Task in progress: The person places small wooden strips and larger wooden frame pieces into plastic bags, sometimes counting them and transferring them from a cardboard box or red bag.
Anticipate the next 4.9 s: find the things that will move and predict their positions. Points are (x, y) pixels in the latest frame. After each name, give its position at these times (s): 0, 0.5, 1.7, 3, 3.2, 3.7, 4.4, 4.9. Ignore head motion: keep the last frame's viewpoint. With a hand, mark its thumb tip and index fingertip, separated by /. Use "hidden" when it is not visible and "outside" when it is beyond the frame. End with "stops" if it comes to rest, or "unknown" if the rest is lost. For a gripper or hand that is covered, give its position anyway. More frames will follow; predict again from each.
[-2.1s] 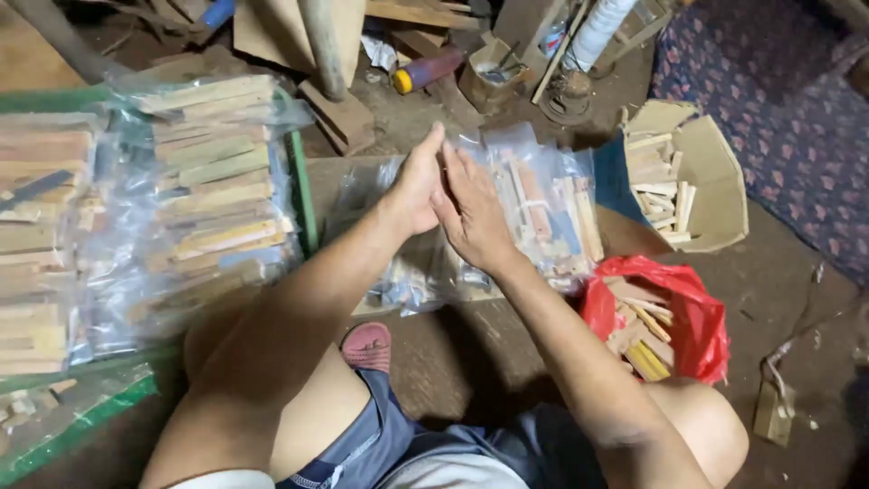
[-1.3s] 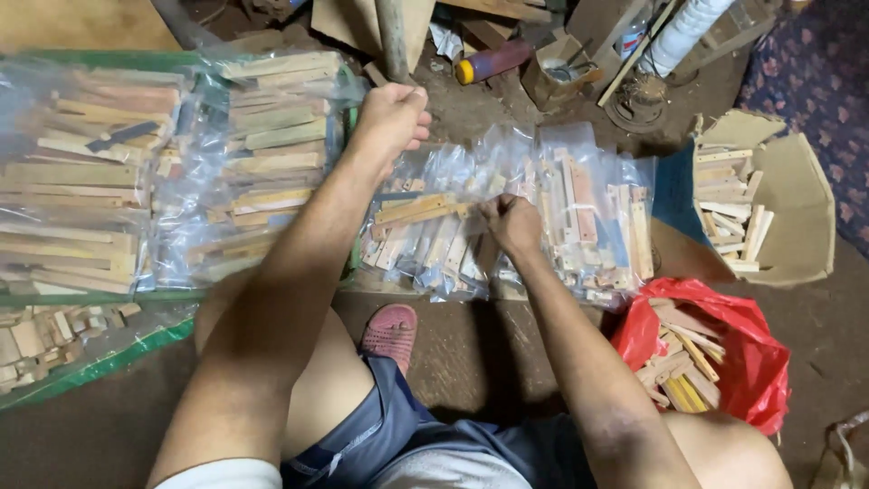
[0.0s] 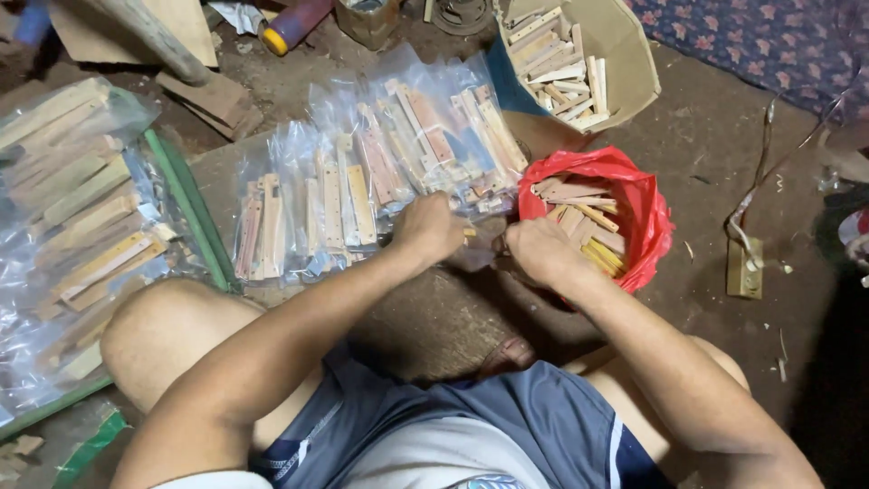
clear plastic bag of wooden frame pieces: (475, 242) (475, 249) (482, 242) (491, 238) (487, 237) (484, 230) (487, 228) (452, 91)
yellowish wooden strip: hidden hidden hidden hidden (551, 245) (561, 203) hidden hidden
left hand: (462, 228)/(445, 219) (477, 232)/(467, 234) (481, 224)/(484, 220) (484, 220)/(480, 225) (486, 218)/(483, 224) (481, 210)/(482, 220) (491, 214)/(489, 222) (437, 71)/(445, 74)
right hand: (516, 254)/(523, 252) (533, 202)/(541, 205) (616, 187)/(612, 184) (547, 246)/(559, 250) (544, 245)/(567, 250) (617, 211)/(617, 206) (520, 234)/(509, 225) (594, 16)/(593, 27)

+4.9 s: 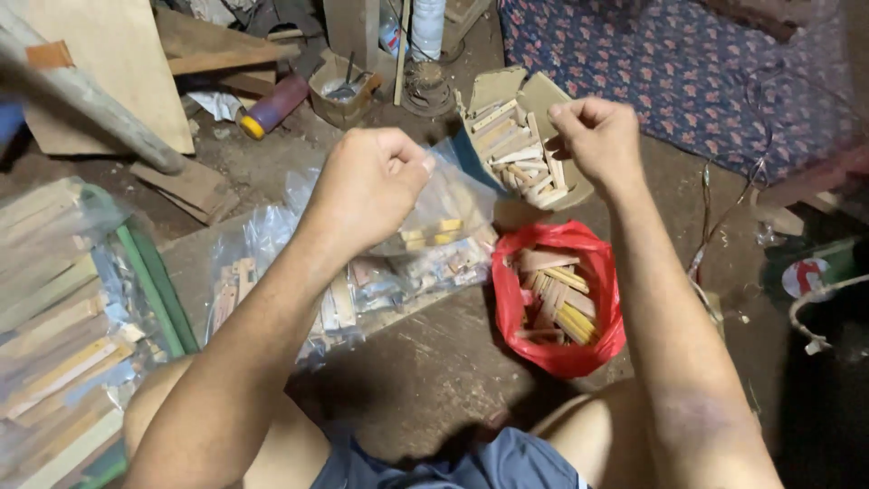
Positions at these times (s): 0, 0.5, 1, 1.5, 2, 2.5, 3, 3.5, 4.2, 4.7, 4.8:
clear plastic bag of wooden frame pieces: (437, 211) (403, 154) (412, 141) (408, 164) (413, 145) (414, 142) (412, 153) (427, 202) (435, 243) (419, 185) (425, 201)
small wooden strip: hidden (514, 145) (516, 115) (403, 111) hidden hidden hidden hidden hidden hidden hidden
small wooden strip: hidden hidden hidden hidden (535, 138) (500, 81) (418, 128) hidden hidden hidden hidden
left hand: (418, 175)/(425, 176) (381, 120)/(389, 123) (390, 113)/(391, 125) (395, 112)/(402, 116) (390, 116)/(394, 121) (394, 115)/(397, 123) (399, 116)/(404, 118) (412, 130)/(421, 134) (438, 323)/(446, 264) (442, 237)/(438, 202) (458, 251)/(442, 210)
right hand: (557, 111)/(557, 120) (507, 144)/(519, 141) (552, 101)/(553, 102) (407, 138)/(401, 118) (518, 144)/(534, 150) (538, 75)/(544, 50) (435, 131)/(434, 109) (396, 241)/(404, 185) (468, 171)/(464, 195) (461, 284)/(462, 278) (475, 275)/(468, 279)

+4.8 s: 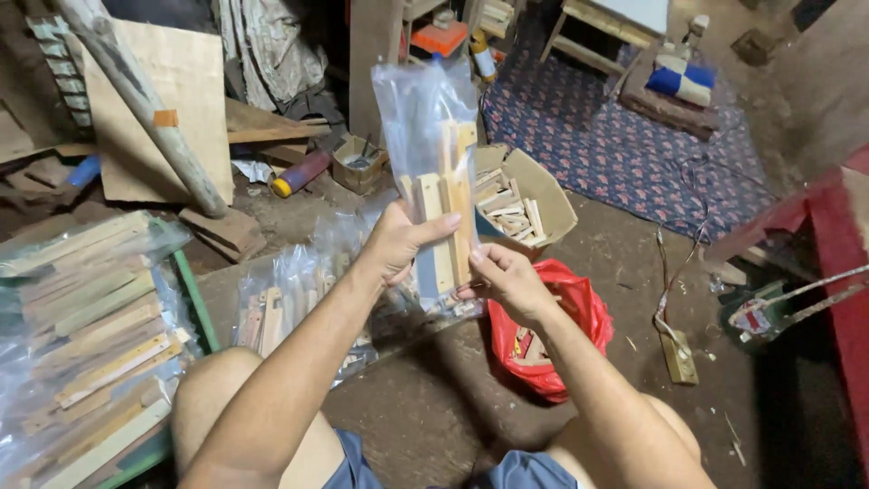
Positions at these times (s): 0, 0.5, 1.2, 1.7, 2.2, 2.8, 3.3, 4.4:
clear plastic bag of wooden frame pieces: (434, 197) (460, 222) (497, 248) (468, 187) (451, 194) (460, 207) (445, 194) (500, 236)
left hand: (459, 221)/(446, 204) (471, 254)/(460, 229) (483, 275)/(481, 256) (510, 244)/(455, 206) (466, 220)/(448, 191) (468, 218)/(453, 214) (452, 190)/(444, 183) (487, 279)/(480, 269)
right hand: (470, 251)/(464, 260) (465, 278)/(467, 282) (589, 201)/(570, 186) (469, 275)/(476, 270) (470, 258)/(454, 247) (463, 255)/(471, 231) (454, 279)/(451, 276) (542, 211)/(538, 212)

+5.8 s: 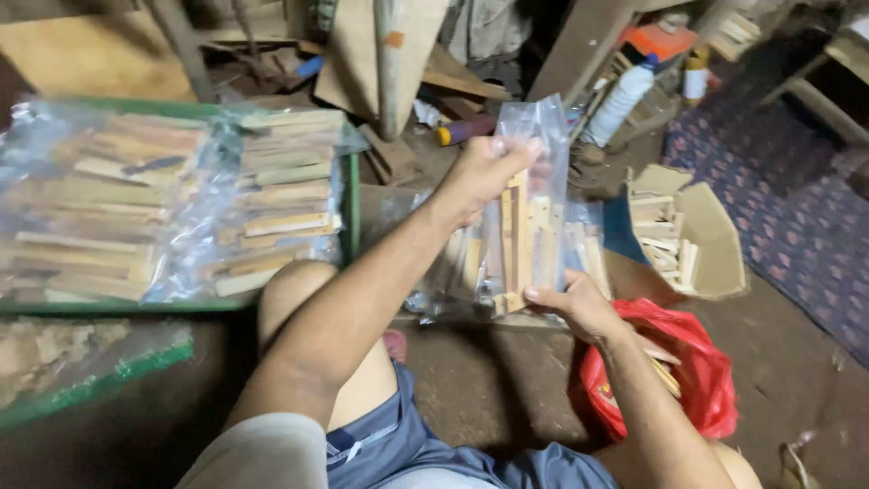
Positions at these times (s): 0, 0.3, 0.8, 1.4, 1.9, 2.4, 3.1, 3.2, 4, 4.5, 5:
clear plastic bag of wooden frame pieces: (527, 217) (411, 175) (223, 161) (256, 207) (293, 189) (279, 177) stops
clear plastic bag of wooden strips: hidden hidden hidden hidden hidden (456, 237) (495, 238) (486, 239) (547, 264) (587, 295) (605, 322)
plastic packet of pale wooden slats: (282, 174) (282, 174) (275, 159) (265, 139) (283, 138) (286, 148) (286, 148) (286, 148) (286, 148) hidden hidden
left hand: (537, 146)/(535, 154) (370, 103)/(379, 109) (115, 114)/(124, 114) (258, 164)/(270, 192) (341, 188)/(325, 183) (417, 149)/(441, 185) (496, 138)/(491, 139) (479, 136)/(475, 136) (562, 220)/(557, 231) (601, 278)/(584, 281) (608, 303)/(603, 309)
right hand: (527, 296)/(537, 287) (453, 234)/(452, 231) (305, 184)/(297, 205) (290, 149)/(291, 156) (338, 143)/(350, 138) (444, 231)/(443, 206) (486, 243)/(494, 246) (474, 239)/(488, 244) (567, 282)/(569, 275) (626, 296)/(624, 299) (619, 310)/(622, 294)

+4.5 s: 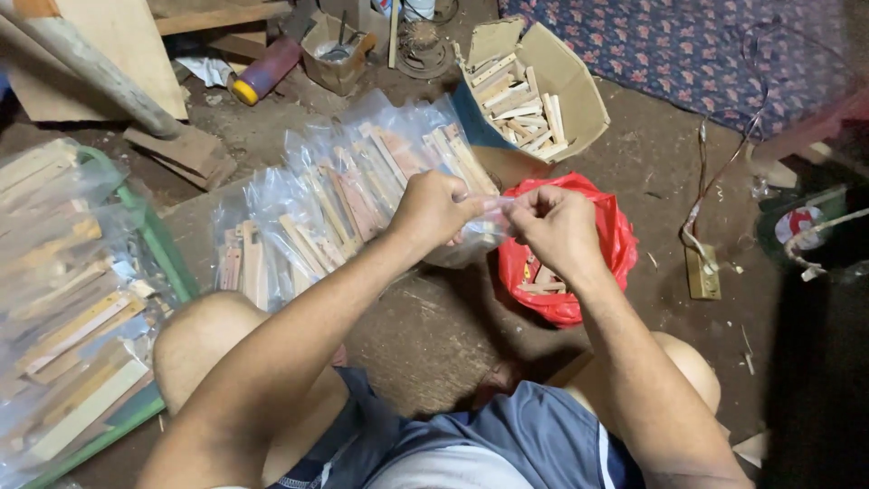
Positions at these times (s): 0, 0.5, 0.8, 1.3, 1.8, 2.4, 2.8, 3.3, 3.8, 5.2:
clear plastic bag of wooden strips: (478, 228) (503, 255) (511, 266) (503, 256) (498, 252) (492, 252) (505, 246) (490, 262) (500, 265) (515, 215)
left hand: (482, 207)/(468, 217) (501, 229)/(499, 236) (508, 240)/(508, 249) (501, 239)/(500, 247) (485, 236)/(482, 240) (479, 240)/(475, 228) (488, 234)/(483, 234) (478, 254)/(475, 253) (488, 247)/(484, 254) (519, 185)/(521, 189)
right hand: (515, 213)/(514, 215) (508, 250)/(506, 226) (504, 298)/(500, 256) (517, 252)/(517, 254) (504, 257)/(517, 263) (511, 244)/(516, 249) (533, 241)/(529, 223) (566, 198)/(571, 212) (536, 279)/(549, 279) (588, 155)/(596, 166)

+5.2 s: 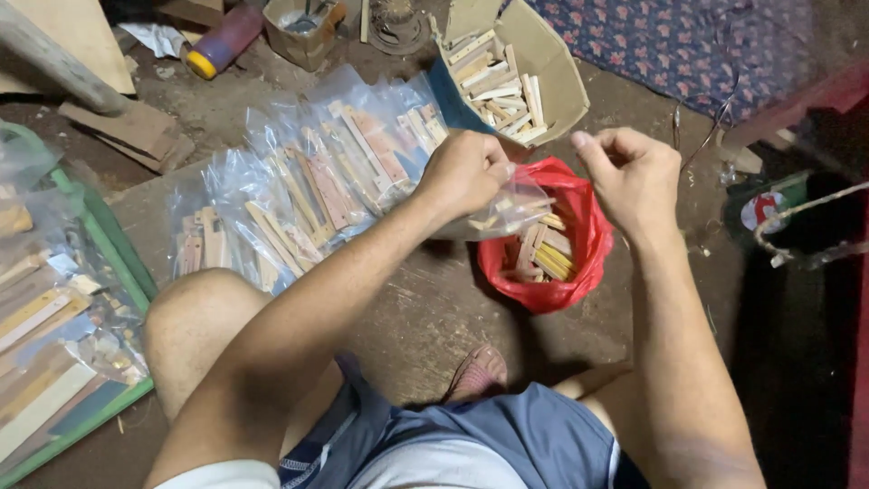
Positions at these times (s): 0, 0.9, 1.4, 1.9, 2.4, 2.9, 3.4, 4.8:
clear plastic bag of wooden strips: (500, 206) (505, 197) (509, 214) (479, 215) (453, 109) (459, 96) (456, 110) (455, 105)
yellowish wooden strip: hidden (552, 224) (551, 187) hidden hidden hidden hidden hidden
left hand: (505, 174)/(507, 178) (500, 162)/(503, 167) (517, 163)/(522, 172) (498, 150)/(505, 160) (441, 49)/(446, 60) (446, 61)/(451, 60) (448, 67)/(451, 66) (438, 62)/(445, 64)
right hand: (579, 142)/(587, 154) (555, 219)/(561, 222) (584, 185)/(586, 167) (527, 197)/(501, 171) (537, 26)/(541, 16) (499, 123)/(508, 127) (594, 35)/(591, 42) (495, 140)/(492, 116)

